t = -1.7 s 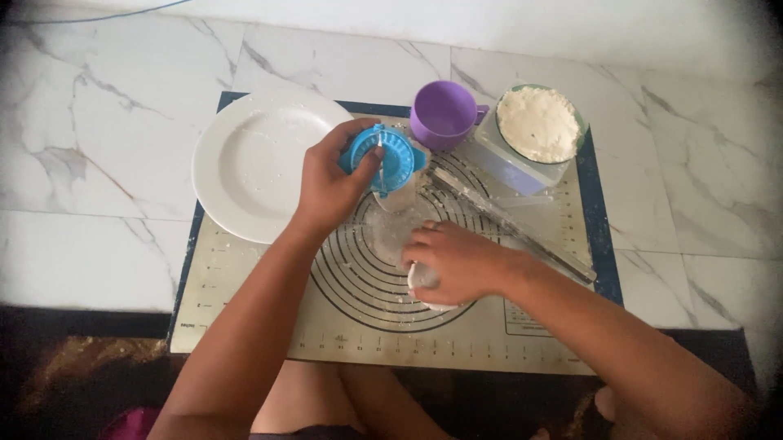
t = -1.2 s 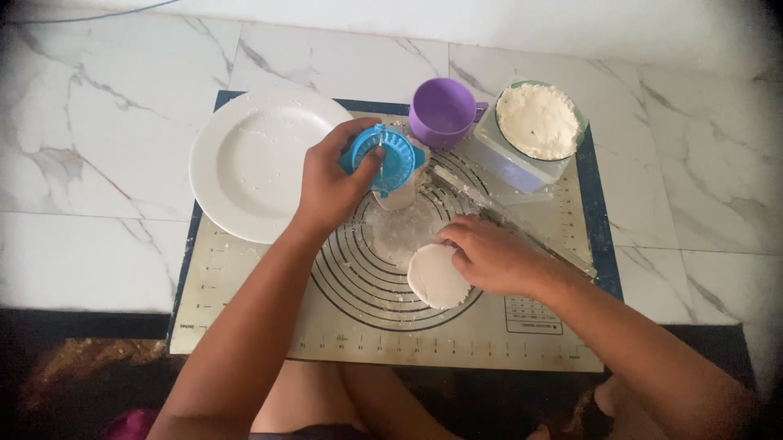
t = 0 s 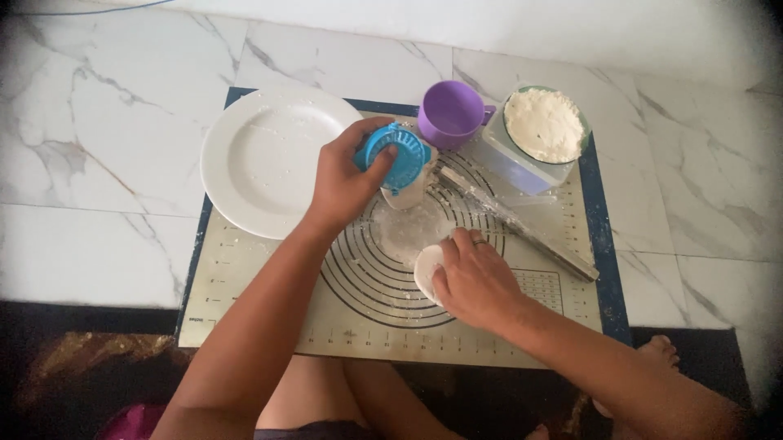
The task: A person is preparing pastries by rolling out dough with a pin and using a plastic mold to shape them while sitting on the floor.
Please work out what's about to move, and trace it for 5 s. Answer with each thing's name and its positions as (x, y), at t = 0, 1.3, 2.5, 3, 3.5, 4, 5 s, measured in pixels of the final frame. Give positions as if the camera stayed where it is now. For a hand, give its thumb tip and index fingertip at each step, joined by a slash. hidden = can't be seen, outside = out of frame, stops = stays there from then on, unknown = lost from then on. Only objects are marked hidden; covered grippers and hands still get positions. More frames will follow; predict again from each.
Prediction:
right hand: (439, 265)/(448, 247) (440, 238)/(447, 262) (442, 246)/(448, 251) (426, 261)/(432, 244) (421, 268)/(431, 262) (418, 272)/(433, 262) (431, 279)/(435, 268)

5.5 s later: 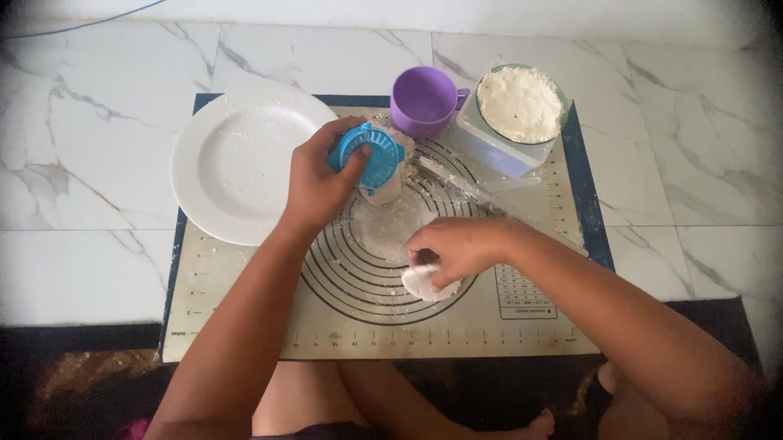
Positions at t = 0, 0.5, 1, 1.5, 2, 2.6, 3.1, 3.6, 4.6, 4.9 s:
round dough wrapper: (428, 281) (427, 280) (424, 277) (427, 268) (432, 268) (432, 269) (431, 269) (425, 268) (420, 274) (414, 270)
right hand: (439, 289)/(423, 268) (445, 293)/(417, 270) (423, 315)/(389, 261) (426, 290)/(403, 271) (445, 304)/(418, 270) (454, 272)/(462, 231) (436, 272)/(453, 249) (427, 248)/(452, 249) (420, 262)/(437, 233) (400, 281)/(396, 246)

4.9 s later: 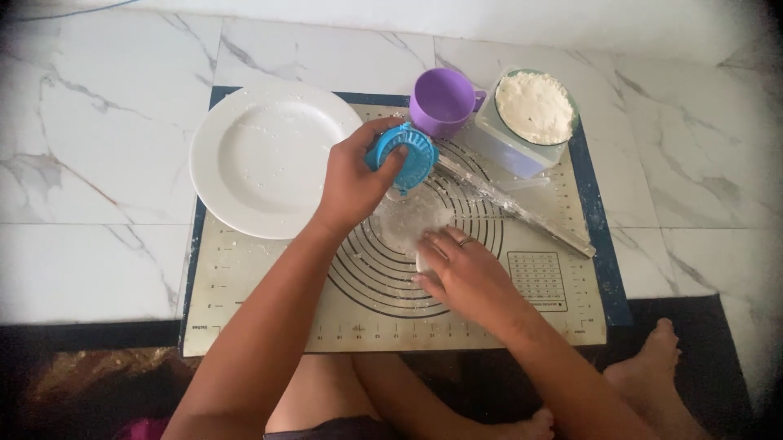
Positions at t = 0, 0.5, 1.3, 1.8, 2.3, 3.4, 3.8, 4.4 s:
clear plastic knife: (520, 183) (520, 183) (507, 190) (506, 190) (507, 193) (504, 275) (487, 282) (470, 297)
metal rolling pin: (514, 205) (514, 205) (514, 205) (514, 205) (509, 222) stops
right hand: (419, 274)/(414, 241) (428, 271)/(423, 247) (526, 191)/(521, 186) (528, 192)/(527, 187) (524, 200)/(529, 192) (524, 315)/(521, 287) (499, 317)/(497, 297) (482, 323)/(481, 301)

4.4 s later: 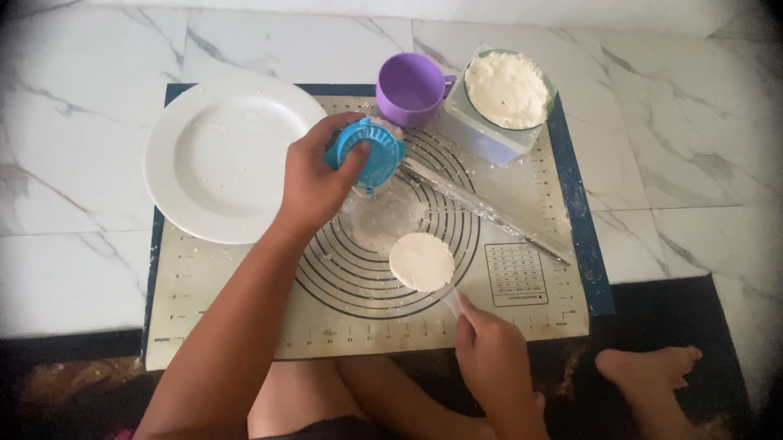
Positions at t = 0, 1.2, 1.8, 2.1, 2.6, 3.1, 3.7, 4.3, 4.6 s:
clear plastic knife: (450, 297) (391, 298) (502, 178) (499, 185) (512, 193) stops
right hand: (464, 323)/(463, 300) (414, 330)/(410, 306) (530, 192)/(526, 186) (508, 199)/(509, 196) (411, 252)/(404, 229) (403, 240)/(411, 240) (402, 237)/(415, 244) (422, 266)/(417, 245) (421, 276)/(421, 254)

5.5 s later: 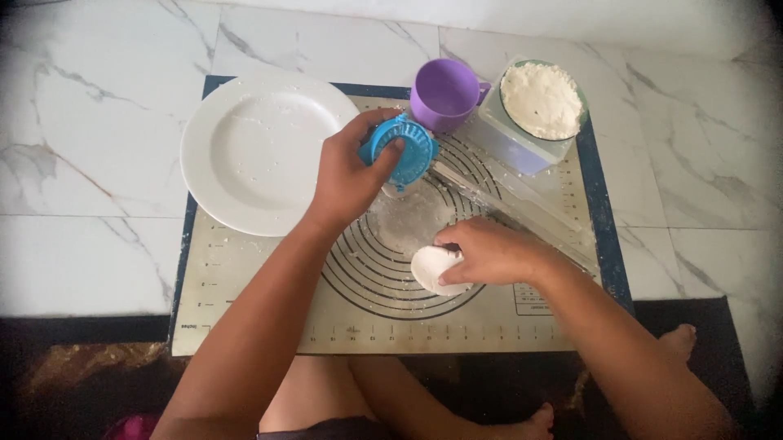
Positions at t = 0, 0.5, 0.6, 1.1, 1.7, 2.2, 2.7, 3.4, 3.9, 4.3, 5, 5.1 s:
blue plastic dumpling mold: (403, 150) (403, 149) (403, 150) (402, 149) (402, 149) (438, 189) (457, 207) (454, 201) (454, 186) (455, 185) (442, 171) (440, 173)
round dough wrapper: (442, 270) (442, 268) (443, 269) (442, 271) (469, 255) (491, 236) (477, 235) (464, 209) (462, 195) (462, 196) (461, 177) (457, 179)
left hand: (396, 143)/(394, 112) (397, 144)/(394, 113) (397, 144)/(394, 113) (397, 143)/(394, 111) (397, 142)/(394, 112) (427, 185)/(436, 152) (434, 214)/(449, 189) (427, 206)/(440, 183) (426, 192)/(440, 175) (426, 196)/(437, 178) (412, 189)/(429, 170) (415, 188)/(426, 173)
right hand: (446, 281)/(450, 265) (451, 280)/(442, 257) (450, 281)/(440, 255) (444, 272)/(438, 256) (476, 256)/(472, 237) (500, 230)/(495, 215) (493, 227)/(476, 211) (466, 200)/(473, 171) (458, 196)/(463, 154) (442, 204)/(455, 155) (468, 181)/(465, 164) (459, 186)/(460, 163)

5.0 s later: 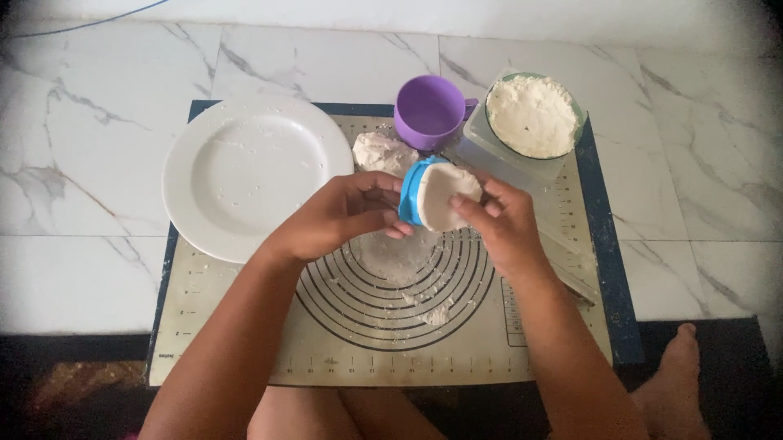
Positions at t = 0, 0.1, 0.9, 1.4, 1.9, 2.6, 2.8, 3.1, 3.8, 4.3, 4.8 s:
blue plastic dumpling mold: (425, 193) (423, 195) (417, 223) (416, 220) (418, 226) (417, 222) (417, 208) (403, 198) (413, 216) (419, 231) (419, 219)
round dough wrapper: (448, 197) (444, 199) (434, 217) (431, 211) (411, 227) (413, 223) (424, 203) (408, 188) (419, 205) hidden hidden
strip of excess dough: hidden hidden hidden hidden hidden (442, 219) (452, 208) (452, 203) (420, 286) stops
left hand: (390, 215)/(410, 193) (395, 213)/(408, 195) (416, 242)/(415, 212) (424, 234)/(417, 213) (426, 237)/(422, 206) (426, 234)/(422, 202) (422, 225)/(413, 194) (408, 215)/(406, 184) (414, 232)/(421, 206) (420, 244)/(422, 221) (423, 225)/(422, 209)
right hand: (453, 202)/(452, 184) (444, 208)/(447, 183) (425, 265)/(427, 200) (438, 236)/(430, 204) (433, 251)/(428, 201) (448, 225)/(445, 204) (459, 218)/(455, 199) (482, 204)/(470, 187) (443, 247)/(454, 197) (410, 268)/(421, 205) (416, 256)/(430, 201)

